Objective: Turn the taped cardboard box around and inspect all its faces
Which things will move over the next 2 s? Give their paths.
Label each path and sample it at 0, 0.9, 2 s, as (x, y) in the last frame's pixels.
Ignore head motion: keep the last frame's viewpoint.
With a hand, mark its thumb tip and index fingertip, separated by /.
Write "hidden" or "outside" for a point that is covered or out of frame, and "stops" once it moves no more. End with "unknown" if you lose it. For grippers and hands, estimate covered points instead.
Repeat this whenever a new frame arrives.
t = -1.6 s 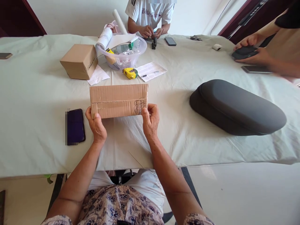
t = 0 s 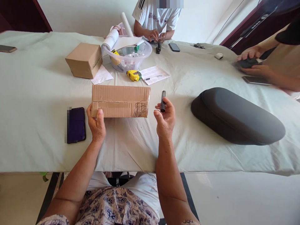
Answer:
black marker pen: (163, 102) (169, 127) (151, 111)
right hand: (155, 108)/(160, 99) (170, 124)/(164, 125) (142, 118)/(147, 108)

